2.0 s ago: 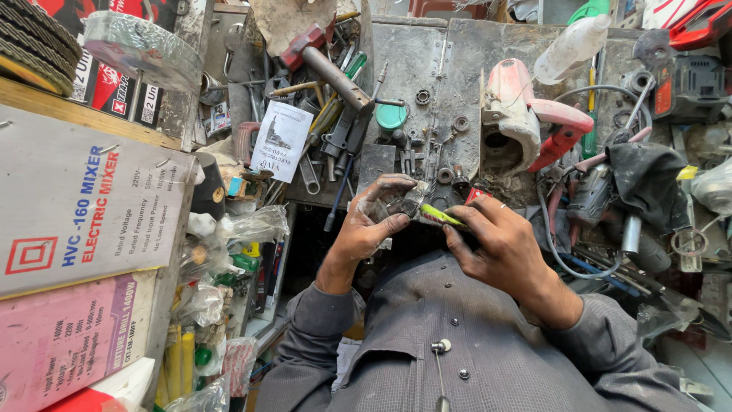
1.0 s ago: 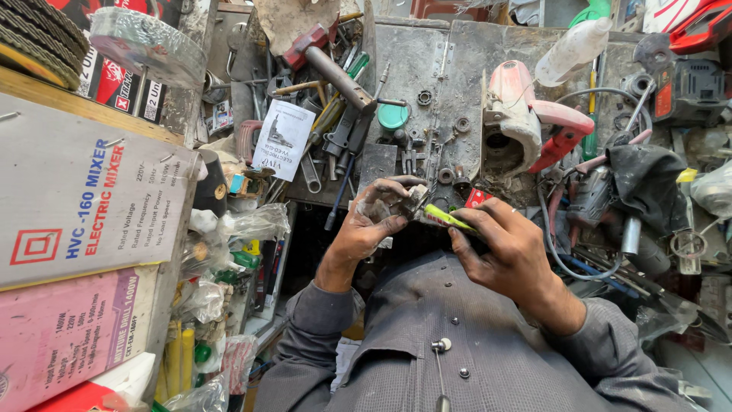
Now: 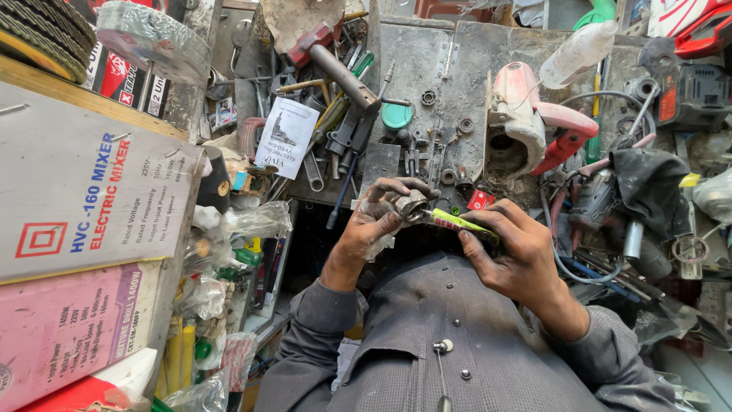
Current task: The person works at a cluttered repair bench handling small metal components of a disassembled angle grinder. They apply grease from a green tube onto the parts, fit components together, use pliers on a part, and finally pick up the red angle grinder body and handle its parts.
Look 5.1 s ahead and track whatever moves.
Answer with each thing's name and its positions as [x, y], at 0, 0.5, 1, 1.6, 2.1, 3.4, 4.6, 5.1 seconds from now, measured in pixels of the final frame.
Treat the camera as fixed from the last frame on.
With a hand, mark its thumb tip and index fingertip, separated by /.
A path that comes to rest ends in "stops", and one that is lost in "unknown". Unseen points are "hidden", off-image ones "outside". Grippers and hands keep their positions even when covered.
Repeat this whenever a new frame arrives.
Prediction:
yellow-green tube: [457, 223] [455, 226] [489, 210] [508, 205] [480, 214] [457, 222] [459, 225] [460, 231]
left hand: [400, 216]/[409, 193] [400, 224]/[406, 202] [398, 204]/[406, 182] [397, 192]/[425, 196] [404, 191]/[424, 200] [415, 198]/[422, 196] [420, 198]/[427, 190] [419, 202]/[428, 190]
right hand: [463, 235]/[467, 216] [455, 239]/[459, 219] [501, 219]/[490, 204] [528, 212]/[510, 196] [482, 221]/[483, 211] [462, 235]/[464, 218] [463, 236]/[466, 218] [467, 242]/[467, 226]

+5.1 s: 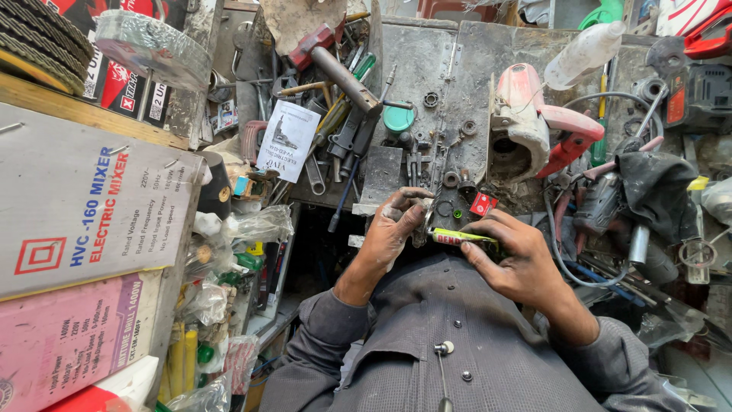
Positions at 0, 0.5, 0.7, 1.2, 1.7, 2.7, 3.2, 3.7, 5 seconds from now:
yellow-green tube: [461, 238] [553, 216] [518, 202] [721, 193] [420, 244] [416, 228] [434, 230] [434, 233] [440, 233]
metal bearing housing: [423, 213] [414, 202] [411, 203] [339, 198] [415, 194] [407, 182] [422, 182] [412, 182] [411, 183]
left hand: [420, 209]/[430, 196] [388, 194]/[416, 188] [387, 204]/[412, 188] [313, 205]/[342, 186] [390, 192]/[416, 195] [386, 180]/[409, 184] [406, 181]/[424, 184] [415, 185]/[417, 175] [414, 183]/[413, 174]
right hand: [468, 249]/[469, 233] [565, 232]/[542, 223] [518, 215]/[510, 199] outside [423, 248]/[430, 235] [454, 223]/[457, 205] [448, 248]/[448, 214] [448, 251]/[454, 229] [449, 260]/[462, 231]

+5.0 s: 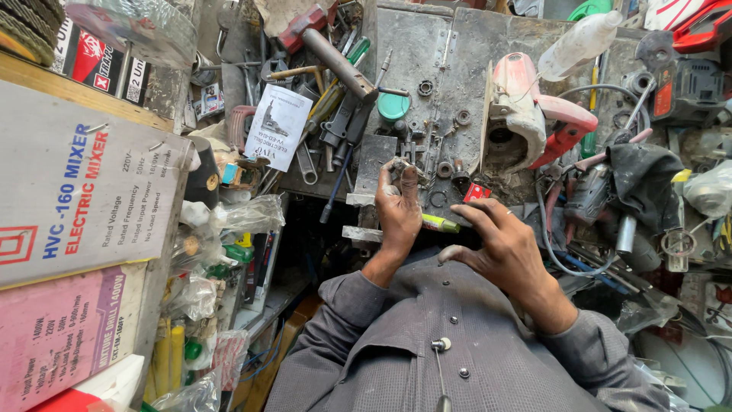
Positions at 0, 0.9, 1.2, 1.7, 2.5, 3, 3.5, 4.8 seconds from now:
yellow-green tube: [438, 223] [434, 218] [442, 220] [705, 171] [684, 173] [678, 182] stops
metal bearing housing: [408, 172] [405, 165] [413, 168] [389, 157] [376, 161] stops
small red box: [477, 193] [477, 193] [477, 193] [477, 193] [477, 193] [477, 193] [477, 193] [447, 224]
left hand: [412, 172]/[410, 164] [414, 168]/[406, 158] [421, 173]/[408, 158] [411, 163]/[394, 153] [385, 172]/[365, 148] [384, 174]/[360, 144] [405, 204]/[391, 185] [442, 233]/[453, 205]
right hand: [448, 250]/[461, 221] [449, 238]/[456, 215] [451, 231]/[461, 215] [708, 201]/[711, 199] [670, 180]/[690, 178] [677, 173]/[693, 173] [495, 213]/[511, 195] [463, 230]/[461, 211]

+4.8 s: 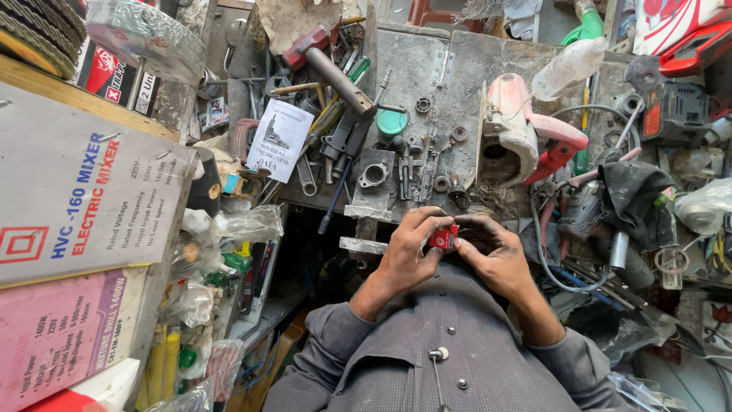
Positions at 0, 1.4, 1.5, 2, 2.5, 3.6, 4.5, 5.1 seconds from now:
red and clear plastic wrapper: hidden hidden hidden hidden hidden [450, 213] [443, 213] [447, 236]
left hand: [437, 246]/[448, 218] [449, 253]/[449, 217] [449, 250]/[449, 215] [451, 249]/[453, 216] [462, 253]/[463, 233] [449, 214]/[448, 213] [430, 201]/[432, 198] [445, 222]/[443, 212]
right hand: [459, 243]/[457, 224] [465, 233]/[463, 223] [467, 232]/[462, 221] [460, 229]/[452, 217] [472, 206]/[443, 206] [457, 220]/[457, 214] [455, 223]/[458, 216] [459, 231]/[456, 211]

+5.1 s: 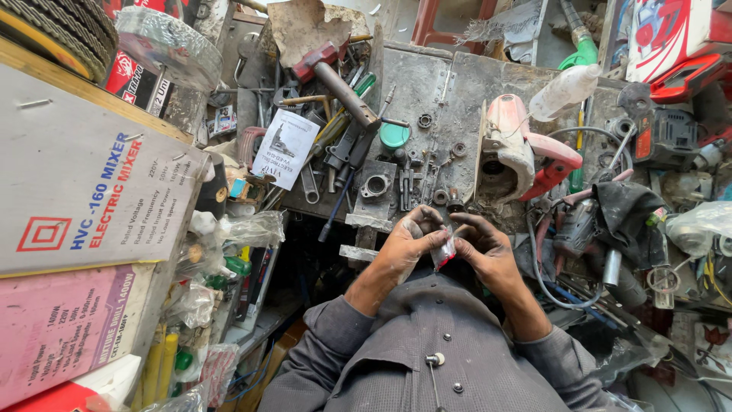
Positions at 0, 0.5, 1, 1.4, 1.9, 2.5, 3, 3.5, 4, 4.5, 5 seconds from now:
red and clear plastic wrapper: [444, 248] [452, 247] [443, 253] [424, 234] [449, 239] hidden hidden hidden hidden hidden hidden
steel ball bearing: hidden hidden hidden hidden hidden [441, 204] [380, 182] stops
left hand: [442, 235]/[440, 225] [450, 239]/[453, 241] [446, 227]/[450, 236] [413, 190]/[419, 195] [440, 212]/[436, 210] [382, 198]/[361, 169] [384, 196]/[374, 177] [383, 196]/[373, 177] [383, 198]/[373, 178] [383, 199]/[374, 177] [346, 180]/[340, 164]
right hand: [456, 244]/[453, 225] [456, 243]/[460, 238] [454, 245]/[453, 238] [442, 265]/[437, 256] [456, 217]/[437, 210] [429, 201]/[424, 193] [378, 178]/[377, 164] [372, 178]/[376, 166] [370, 187]/[376, 172] [368, 185]/[379, 171] [407, 180]/[409, 174]

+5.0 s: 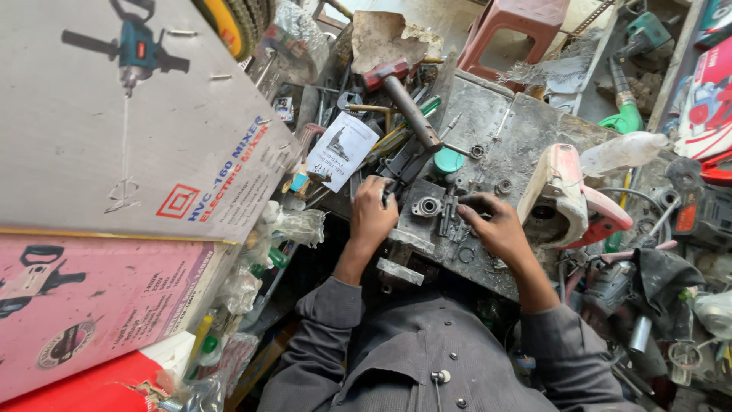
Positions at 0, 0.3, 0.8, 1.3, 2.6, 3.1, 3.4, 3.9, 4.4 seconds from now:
dark metal pipe: [387, 195] [384, 191] [380, 184] [398, 193] [436, 196] [437, 199] [434, 204] [436, 201] [438, 199]
steel claw hammer: [639, 334] [639, 334] [647, 332] [695, 310] [636, 277] [537, 231] [485, 214] [500, 218] [515, 220]
black cloth: [663, 285] [663, 285] [663, 285] outside [711, 314] stops
left hand: [394, 197]/[392, 180] [390, 205]/[389, 187] [389, 196]/[382, 184] [386, 226]/[388, 195] [433, 207]/[432, 185] [428, 210]/[438, 183] [426, 212]/[441, 181] [422, 212]/[436, 184] [425, 212]/[437, 190]
right hand: [458, 210]/[458, 204] [533, 264]/[531, 259] [632, 312]/[668, 329] [708, 307]/[714, 320] [624, 291]/[609, 289] [543, 259]/[544, 225] [491, 236]/[492, 197] [507, 246]/[508, 206] [513, 244]/[521, 208]

